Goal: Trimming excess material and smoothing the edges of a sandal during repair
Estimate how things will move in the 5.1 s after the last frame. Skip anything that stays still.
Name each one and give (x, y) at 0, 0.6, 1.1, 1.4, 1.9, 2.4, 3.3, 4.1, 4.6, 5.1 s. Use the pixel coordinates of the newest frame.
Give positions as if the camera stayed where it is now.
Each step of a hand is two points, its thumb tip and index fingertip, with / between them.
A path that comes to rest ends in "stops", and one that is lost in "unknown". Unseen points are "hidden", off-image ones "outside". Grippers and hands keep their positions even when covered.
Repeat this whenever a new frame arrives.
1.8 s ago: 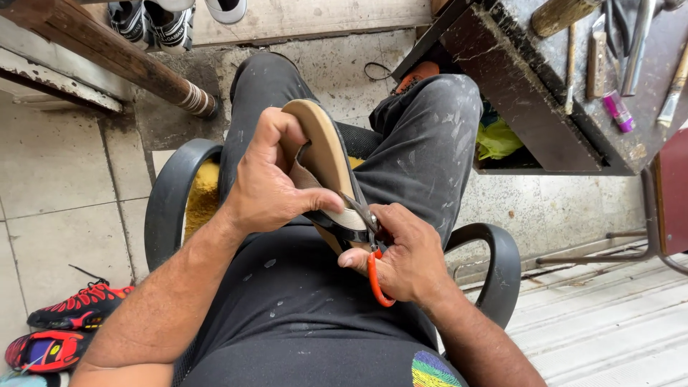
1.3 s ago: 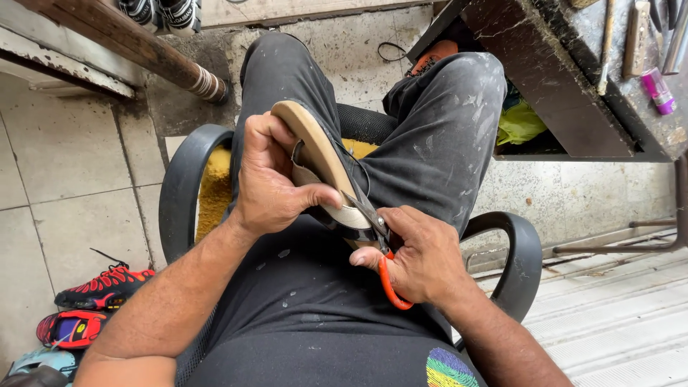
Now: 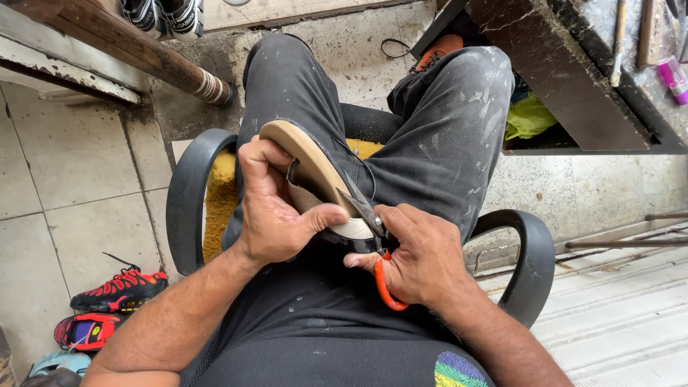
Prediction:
orange-handled scissors: (380, 233) (380, 233) (379, 232) (373, 228) (372, 221) (376, 216) (381, 225) (375, 216) (380, 217) (384, 219)
left hand: (336, 215)/(277, 163) (340, 218)/(280, 168) (334, 209)/(239, 106) (336, 218)/(276, 118) (343, 218)/(281, 123) (354, 230)/(301, 134) (348, 218)/(291, 122) (347, 220)/(289, 125) (352, 220)/(301, 131) (352, 219)/(302, 128)
right hand: (345, 257)/(372, 216) (345, 258)/(369, 217) (350, 273)/(370, 210) (341, 264)/(367, 209) (341, 258)/(365, 198) (339, 258)/(367, 195) (348, 258)/(378, 222) (342, 252)/(365, 201) (342, 248)/(368, 207) (349, 267)/(370, 198)

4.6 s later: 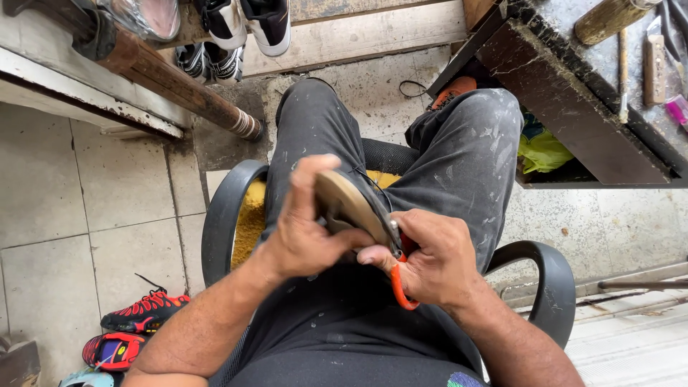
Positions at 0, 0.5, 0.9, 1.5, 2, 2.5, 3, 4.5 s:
tan thong sandal: (353, 207) (351, 210) (356, 209) (358, 212) (362, 214) (379, 230) (385, 232) (378, 202)
orange-handled scissors: (396, 239) (399, 241) (400, 241) (402, 237) (407, 231) (428, 221) (442, 222) (431, 245)
left hand: (370, 241)/(328, 163) (370, 241)/(329, 161) (372, 244)/(333, 162) (377, 239)/(337, 162) (378, 235)/(343, 167) (393, 255)/(366, 181) (400, 260)/(375, 175) (386, 201)/(351, 163)
right hand: (361, 265)/(385, 230) (367, 284)/(387, 223) (368, 271)/(394, 234) (370, 264)/(396, 230) (376, 260)/(408, 232) (397, 283)/(421, 221) (410, 285)/(444, 222) (404, 252)/(406, 224)

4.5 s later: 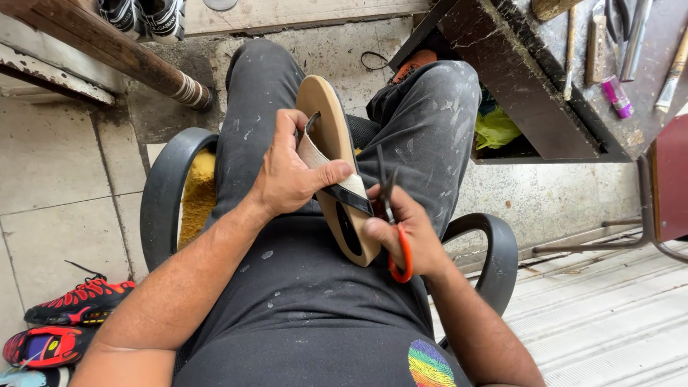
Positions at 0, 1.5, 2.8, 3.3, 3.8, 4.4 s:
tan thong sandal: (338, 170) (379, 97) (403, 219) stops
orange-handled scissors: (390, 215) (653, 85) stops
wooden-handled cobbler's knife: (595, 45) (612, 5) (479, 157) (481, 165) (479, 163) (469, 181)
left hand: (345, 169)/(308, 128) (383, 93)/(373, 96) (421, 208)/(409, 211) (423, 213)/(409, 218) stops
right hand: (364, 221)/(366, 193) (589, 28)/(598, 24) (462, 173)/(457, 166) (455, 182)/(452, 177) (453, 182)/(451, 177) (445, 197)/(441, 194)

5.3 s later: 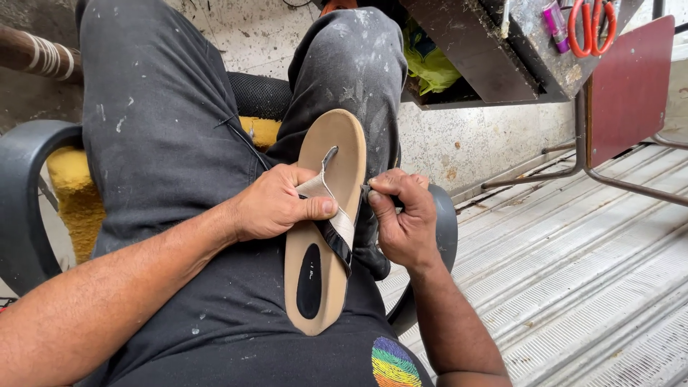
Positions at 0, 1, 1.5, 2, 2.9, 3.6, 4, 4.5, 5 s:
wooden-handled cobbler's knife: (375, 195) (373, 188) (371, 197) (373, 209) (367, 220) (364, 210) (378, 184) (365, 217) (362, 226)
right hand: (370, 191)/(369, 183) (368, 187)/(366, 180) (368, 197)/(366, 189) (365, 208)/(365, 201) (362, 220)/(362, 213) (366, 208)/(363, 203) (384, 187)/(382, 182) (366, 215)/(364, 209) (363, 223)/(361, 217)

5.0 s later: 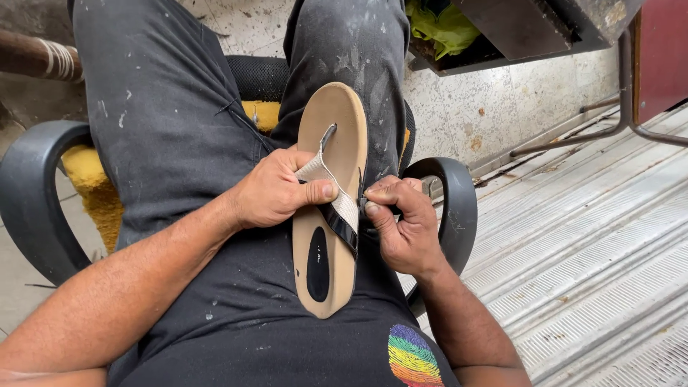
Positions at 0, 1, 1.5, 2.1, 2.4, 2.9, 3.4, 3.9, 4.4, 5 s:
tan thong sandal: (329, 201) (297, 177) (230, 121) (266, 143) (292, 150) (343, 130) (310, 64) (239, 135) (223, 190) (211, 195)
orange-handled scissors: outside outside outside outside outside outside outside outside (358, 214) (337, 219)
wooden-handled cobbler's knife: (372, 205) (449, 187) (409, 205) (369, 190) (401, 192) outside outside stops
left hand: (344, 192)/(336, 193) (304, 171)/(298, 168) (204, 112)/(211, 113) (207, 108)/(246, 137) (251, 160)/(241, 165) (344, 154)/(333, 107) (349, 86)/(335, 47) (302, 147)/(276, 123) (286, 207)/(271, 164) (280, 208)/(262, 152)
right hand: (369, 202)/(366, 196) (415, 171)/(450, 166) (370, 213)/(385, 168) (319, 191)/(333, 160) (353, 192)/(364, 163) outside outside outside (353, 261)/(364, 197) (334, 254)/(352, 207)

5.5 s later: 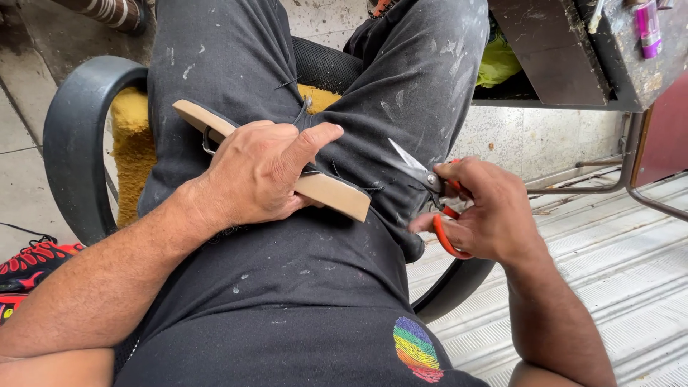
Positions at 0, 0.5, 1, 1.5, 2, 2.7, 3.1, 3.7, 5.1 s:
tan thong sandal: (276, 164) (275, 165) (278, 162) (243, 78) (287, 92) (337, 109) (386, 91) (408, 65) (413, 144)
orange-handled scissors: (435, 187) (398, 200) (437, 185) (430, 177) (419, 184) (479, 169) outside outside outside
wooden-handled cobbler's knife: outside outside outside outside outside outside outside outside (509, 83)
left hand: (339, 195)/(332, 131) (335, 193)/(334, 122) (331, 193)/(329, 124) outside/(219, 0) (245, 6)/(265, 12) (360, 126)/outside (406, 88)/outside (446, 79)/(404, 44) (440, 152)/(416, 121)
right hand: (408, 237)/(436, 190) (386, 250)/(408, 197) (403, 229)/(423, 166) (377, 200)/(401, 141) (362, 208)/(384, 146) (435, 183)/(469, 149) outside outside (501, 79)/(486, 72)

